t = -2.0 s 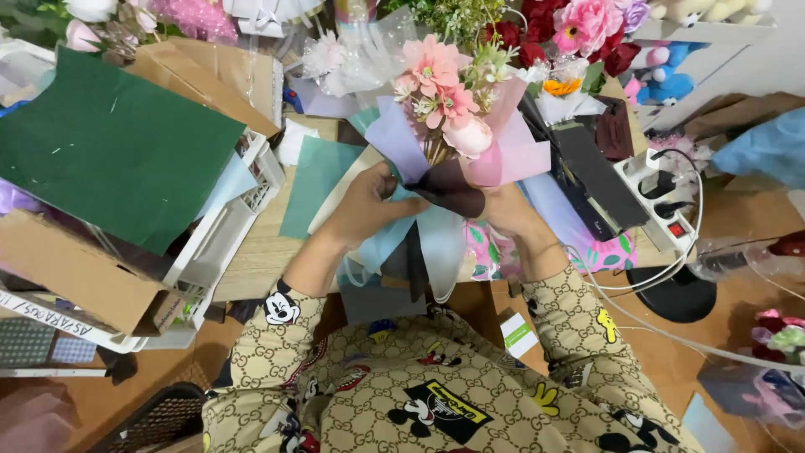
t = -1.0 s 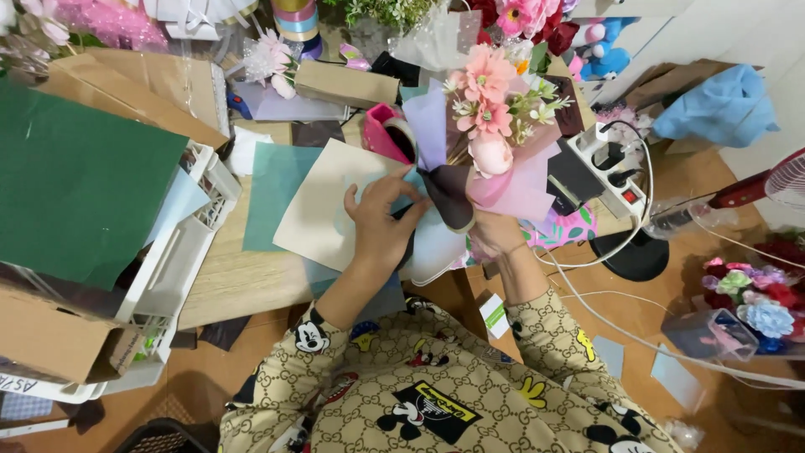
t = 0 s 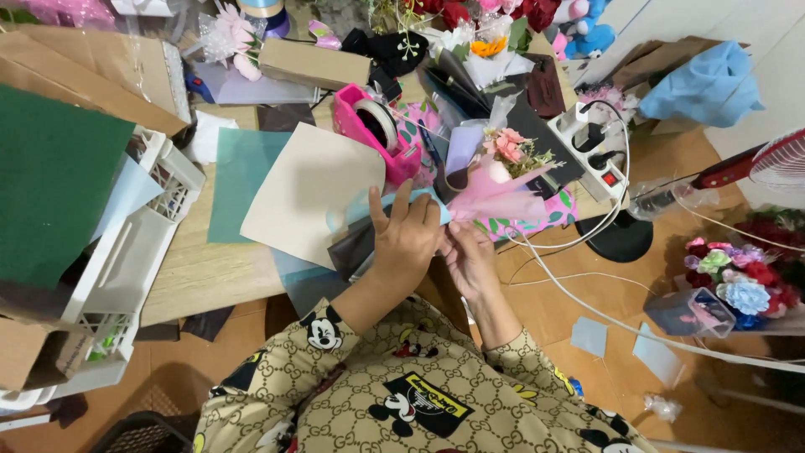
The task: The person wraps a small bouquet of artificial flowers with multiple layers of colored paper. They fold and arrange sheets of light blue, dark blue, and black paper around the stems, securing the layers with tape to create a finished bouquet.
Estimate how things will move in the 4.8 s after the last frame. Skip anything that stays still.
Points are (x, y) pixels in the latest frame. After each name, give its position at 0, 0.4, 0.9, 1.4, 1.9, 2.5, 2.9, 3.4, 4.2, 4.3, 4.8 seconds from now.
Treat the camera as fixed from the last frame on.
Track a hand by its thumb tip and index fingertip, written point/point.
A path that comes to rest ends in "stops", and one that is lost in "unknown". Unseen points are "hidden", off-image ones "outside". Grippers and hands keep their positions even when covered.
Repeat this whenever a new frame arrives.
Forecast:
wrapped flower bouquet: (459, 201) (456, 196) (453, 184) (449, 177) (445, 174) (443, 173) (443, 168) (437, 161) (439, 166) (438, 165) (448, 168)
left hand: (425, 207)/(429, 205) (436, 213)/(433, 200) (437, 200)/(428, 186) (436, 198)/(424, 182) (433, 197)/(422, 183) (429, 191)/(418, 181) (431, 189)/(419, 181) (434, 183)/(417, 177) (433, 189)/(415, 182) (437, 191)/(417, 182) (438, 192)/(424, 187)
right hand: (450, 222)/(448, 225) (460, 235)/(453, 231) (398, 137)/(399, 128) (403, 146)/(411, 138) (399, 149)/(406, 141) (425, 152)/(439, 151) (465, 189)/(463, 189) (458, 197)/(456, 199) (433, 197)/(438, 201) (438, 196)/(444, 200) (443, 180)/(433, 199)

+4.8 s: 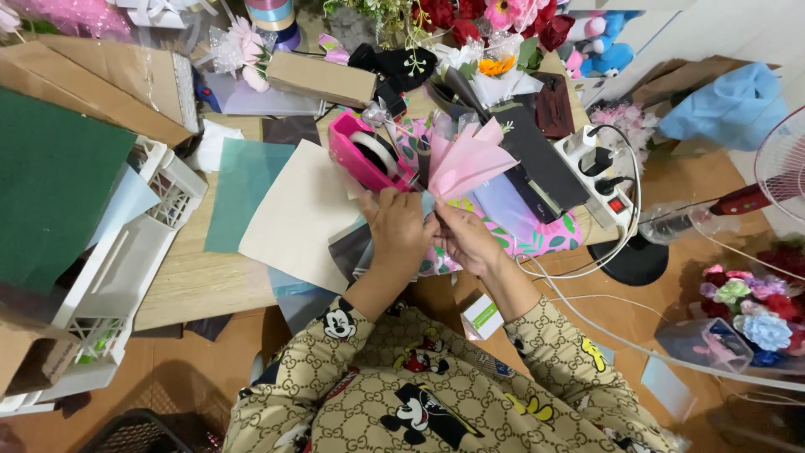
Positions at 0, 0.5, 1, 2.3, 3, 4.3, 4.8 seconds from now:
wrapped flower bouquet: (443, 189) (440, 189) (432, 185) (448, 207) (457, 222) (450, 217) (448, 218)
pink tape dispenser: (370, 154) (370, 154) (344, 173) (366, 139) (367, 150) stops
left hand: (431, 213)/(417, 207) (424, 213)/(423, 208) (401, 196)/(389, 206) (382, 177)/(368, 173) (403, 196)/(411, 189) stops
right hand: (437, 200)/(426, 219) (428, 196)/(431, 214) (421, 193)/(427, 209) (445, 212)/(448, 227) (451, 232)/(446, 240) (446, 229)/(441, 245) (446, 232)/(445, 250)

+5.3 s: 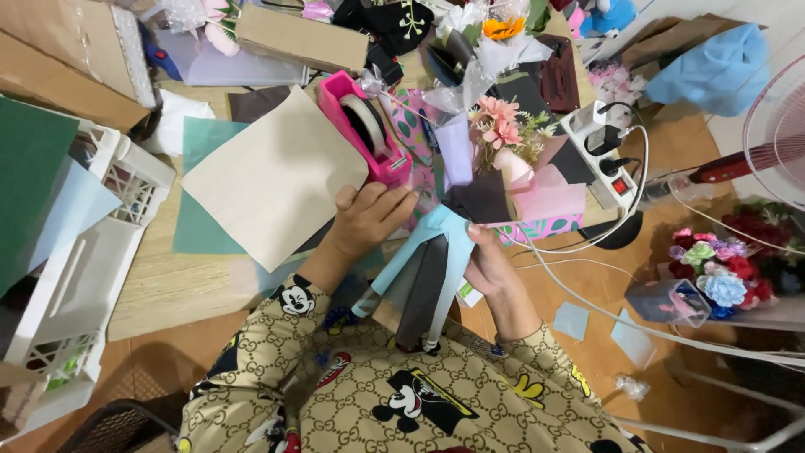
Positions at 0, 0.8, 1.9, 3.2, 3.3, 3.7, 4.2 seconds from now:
wrapped flower bouquet: (465, 208) (447, 197) (449, 175) (237, 132) (253, 122) (300, 105) (382, 117)
left hand: (410, 201)/(416, 196) (409, 200)/(426, 194) (406, 198)/(421, 185) (211, 149)/(135, 97) (227, 148)/(163, 106) (276, 134)/(218, 90) (354, 145)/(301, 89)
right hand: (468, 226)/(451, 230) (458, 218)/(437, 220) (453, 204)/(435, 192) (320, 269)/(307, 241) (316, 252)/(293, 226) (417, 135)/(399, 125) (381, 151)/(392, 157)

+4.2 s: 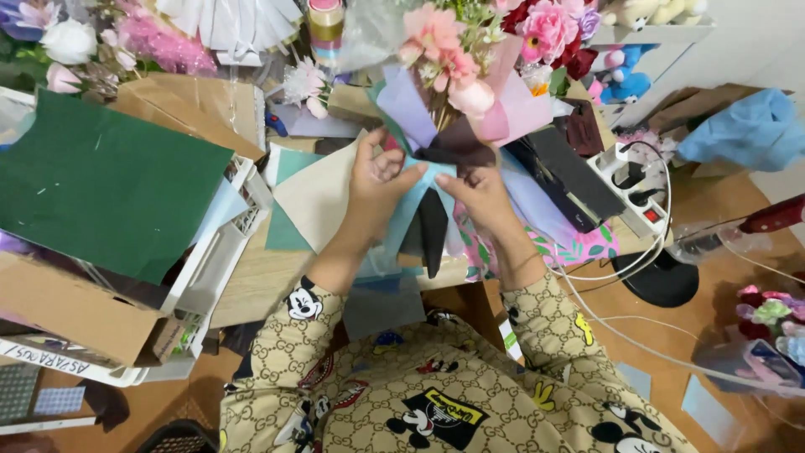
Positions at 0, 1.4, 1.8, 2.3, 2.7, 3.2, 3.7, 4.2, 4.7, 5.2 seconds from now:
wrapped flower bouquet: (443, 148) (555, 162) (537, 183) (523, 182) (518, 183) (517, 184) (514, 189) (517, 190) (521, 196) (482, 196)
cream paper sheet: (317, 195) (340, 191) (331, 174) (329, 105) (341, 151) (340, 178) (340, 178) (337, 165) (333, 153) (333, 153)
dark brown paper strip: (375, 246) (375, 246) (344, 203) (306, 147) (313, 129) (310, 94) (324, 184) (312, 155) (315, 164) (315, 164)
teal paper strip: hidden (367, 230) (367, 230) (367, 230) (367, 230) (367, 230) (367, 230) (360, 216) (353, 170) (370, 199)
left hand: (423, 166)/(385, 131) (368, 270)/(358, 231) (333, 205)/(338, 204) (274, 146)/(280, 150) (274, 139)/(273, 131) (275, 132)/(304, 106) (363, 253)/(367, 239) (352, 230)/(349, 220) (337, 192)/(339, 192) (364, 196)/(363, 187)
right hand: (440, 175)/(448, 181) (545, 176)/(549, 183) (534, 199)/(537, 207) (523, 200)/(514, 196) (521, 200)/(510, 196) (519, 202)/(508, 196) (512, 201)/(514, 210) (515, 203)/(517, 213) (516, 208)/(519, 219) (484, 210)/(475, 215)

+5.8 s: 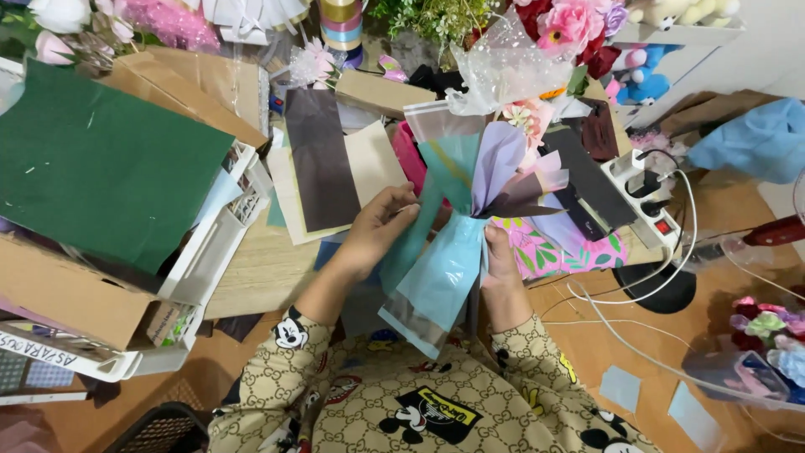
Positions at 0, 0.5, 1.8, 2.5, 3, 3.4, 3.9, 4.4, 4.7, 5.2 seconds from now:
wrapped flower bouquet: (484, 208) (498, 196) (471, 177) (477, 192) (464, 184) (466, 191) (477, 185) (479, 192) (478, 195) (475, 190)
teal paper strip: (413, 233) (384, 227) (426, 265) (430, 277) (444, 285) (433, 281) (426, 270) (419, 285) (430, 277) (426, 262)
left hand: (415, 207)/(418, 200) (397, 203)/(392, 203) (435, 230)/(435, 229) (430, 221)/(428, 222) (445, 230)/(455, 213) (425, 241)/(437, 230) (437, 238)/(429, 231) (435, 237)/(433, 234) (425, 229)/(427, 226) (438, 231)/(441, 219)
right hand: (485, 230)/(469, 228) (498, 214)/(494, 224) (473, 218)/(467, 208) (474, 225)/(471, 214) (462, 225)/(455, 213) (469, 229)/(467, 222) (469, 215)/(472, 214) (460, 233)/(473, 208) stops

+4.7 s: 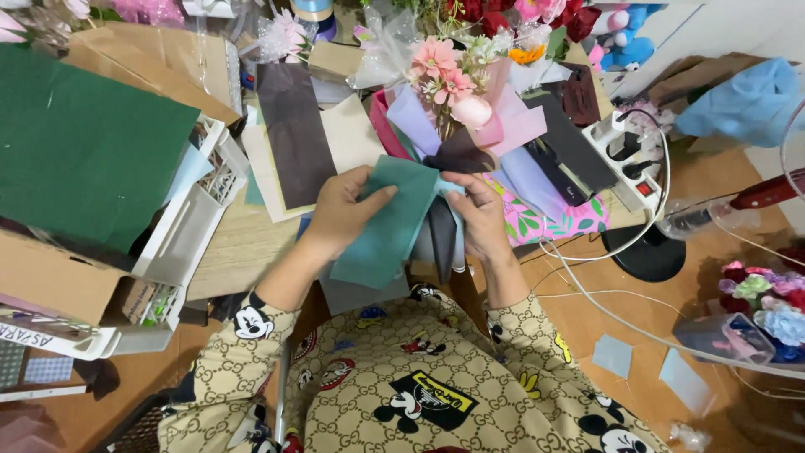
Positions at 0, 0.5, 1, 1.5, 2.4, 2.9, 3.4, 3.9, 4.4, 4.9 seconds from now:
wrapped flower bouquet: (453, 157) (449, 152) (436, 160) (439, 162) (454, 150) (411, 135) (341, 166) (339, 149) (341, 162) (341, 165)
teal paper strip: (387, 223) (393, 217) (394, 237) (395, 232) (357, 227) (330, 228) (299, 245) (328, 219) (318, 211) (317, 230)
left hand: (397, 190)/(399, 187) (410, 191)/(413, 179) (410, 202)/(412, 151) (408, 209)/(420, 182) (374, 201)/(379, 174) (337, 203)/(331, 179) (307, 217)/(297, 193) (338, 189)/(336, 165) (328, 177)/(328, 159) (324, 191)/(323, 189)
right hand: (444, 192)/(445, 172) (442, 197)/(444, 174) (433, 203)/(439, 193) (435, 205)/(443, 195) (454, 185)/(456, 171) (419, 162)/(424, 153) (363, 173)/(359, 163) (354, 187)/(345, 158) (348, 175)/(344, 159) (349, 179)/(347, 167)

